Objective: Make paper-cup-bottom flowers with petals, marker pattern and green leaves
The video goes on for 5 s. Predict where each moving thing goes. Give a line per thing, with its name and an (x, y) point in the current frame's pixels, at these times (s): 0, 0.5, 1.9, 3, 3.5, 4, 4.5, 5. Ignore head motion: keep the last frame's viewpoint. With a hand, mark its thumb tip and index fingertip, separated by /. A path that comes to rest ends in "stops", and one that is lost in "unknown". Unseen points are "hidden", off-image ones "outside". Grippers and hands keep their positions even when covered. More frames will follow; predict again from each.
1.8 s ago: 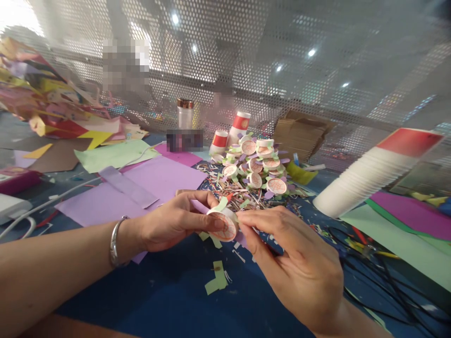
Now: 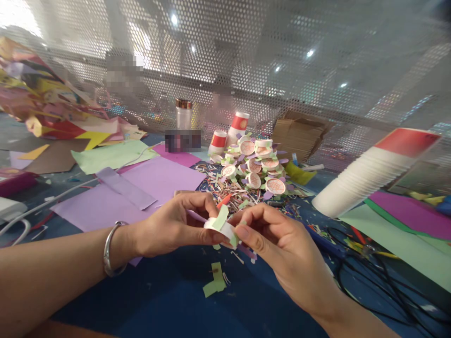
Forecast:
paper cup bottom craft with green and purple tabs: (222, 230) (223, 231) (223, 232) (222, 232) (220, 234) (220, 235) (220, 220) (219, 233)
left hand: (225, 240)/(212, 227) (227, 240)/(213, 227) (226, 242)/(215, 232) (227, 244)/(215, 233) (229, 240)/(218, 233) (228, 237)/(217, 227) (227, 226)/(212, 213) (223, 239)/(222, 230)
right hand: (236, 226)/(240, 234) (237, 225)/(242, 234) (237, 227)/(241, 240) (234, 233)/(236, 230) (232, 250)/(221, 222) (232, 250)/(225, 216) (235, 231)/(236, 202) (235, 239)/(235, 206)

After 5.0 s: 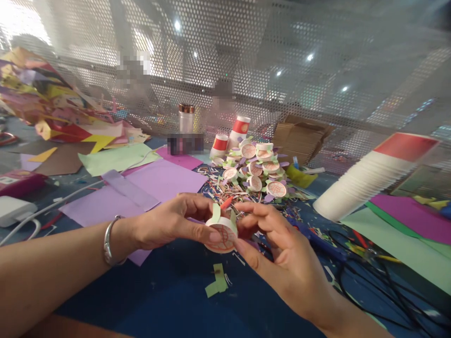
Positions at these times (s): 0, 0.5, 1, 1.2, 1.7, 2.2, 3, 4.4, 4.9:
paper cup bottom craft with green and purple tabs: (221, 234) (219, 236) (221, 231) (222, 240) (219, 241) (216, 217) (219, 219) (217, 211) (220, 219)
left hand: (225, 240)/(225, 231) (224, 237)/(217, 232) (229, 227)/(219, 231) (225, 236)/(218, 250) (231, 236)/(221, 235) (222, 212)/(218, 218) (227, 212)/(221, 222) (223, 211)/(207, 209) (228, 217)/(209, 210)
right hand: (237, 240)/(237, 208) (238, 231)/(231, 215) (235, 228)/(233, 209) (237, 229)/(232, 211) (234, 231)/(230, 216) (236, 225)/(234, 212) (223, 237)/(228, 210) (233, 223)/(236, 202) (237, 223)/(239, 211)

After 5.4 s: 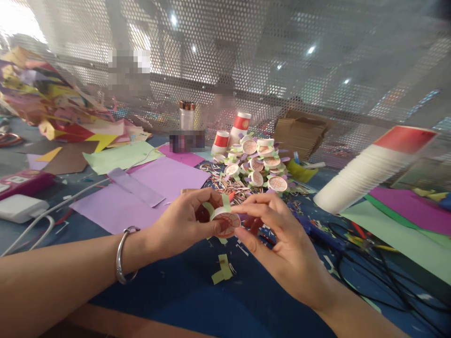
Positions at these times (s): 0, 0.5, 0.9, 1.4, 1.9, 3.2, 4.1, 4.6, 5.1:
paper cup bottom craft with green and purple tabs: (225, 221) (226, 220) (224, 214) (228, 223) (229, 225) (233, 186) (263, 142) stops
brown corrugated cardboard piece: hidden hidden hidden hidden hidden hidden (184, 189) (190, 193) (195, 196)
left hand: (236, 223)/(218, 216) (234, 220)/(221, 209) (230, 211)/(214, 208) (236, 221)/(219, 217) (235, 223)/(218, 218) (225, 203)/(226, 192) (231, 220)/(227, 204) (220, 210)/(219, 205) (208, 221)/(214, 226)
right hand: (240, 228)/(232, 211) (247, 218)/(247, 194) (252, 207)/(250, 199) (250, 209)/(249, 218) (249, 208)/(250, 218) (241, 212)/(241, 223) (270, 133)/(271, 135) (287, 137)/(286, 139) (275, 191)/(277, 197)

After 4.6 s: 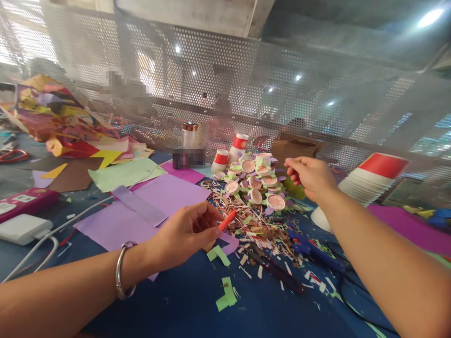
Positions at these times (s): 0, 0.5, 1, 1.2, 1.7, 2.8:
brown corrugated cardboard piece: (196, 214) (199, 217) (202, 218) (202, 217) (211, 213) (219, 207)
dark red-handled scissors: (278, 271) (278, 271) (278, 271) (278, 271) (278, 271) (260, 258)
left hand: (225, 233)/(223, 227) (212, 243)/(218, 248) (198, 212)/(205, 213) (204, 219)/(203, 207) (215, 213)/(214, 206) (212, 208)/(217, 207)
right hand: (283, 160)/(282, 161) (275, 213)/(277, 218) (293, 213)/(294, 221) (300, 209)/(303, 222) (287, 214)/(289, 225) (281, 271)/(276, 272)

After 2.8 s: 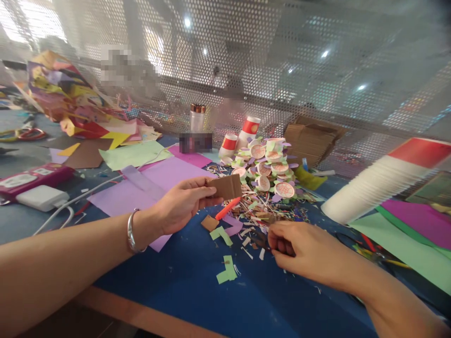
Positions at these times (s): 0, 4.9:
dark red-handled scissors: (263, 240) (289, 225)
left hand: (217, 189)/(222, 188) (316, 289)/(324, 270)
right hand: (283, 253)/(278, 254) (263, 221)/(278, 224)

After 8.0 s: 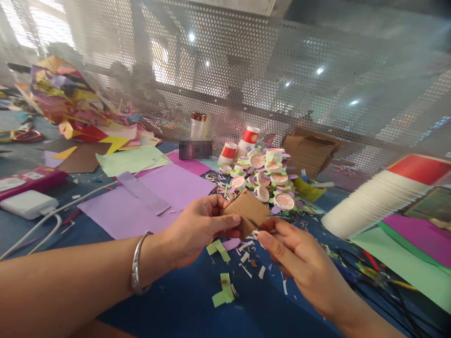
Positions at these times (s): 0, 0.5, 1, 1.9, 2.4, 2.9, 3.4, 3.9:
left hand: (247, 217)/(229, 214) (248, 218)/(229, 214) (248, 217)/(234, 215) (249, 214)/(235, 217) (250, 212)/(236, 213) (252, 217)/(242, 213) (258, 218)/(243, 218) (258, 218)/(245, 219)
right hand: (257, 230)/(253, 236) (258, 230)/(251, 237) (260, 232)/(258, 244) (263, 231)/(265, 248) (260, 228)/(254, 239) (259, 229)/(252, 240) (259, 230)/(245, 236) (258, 228)/(245, 235)

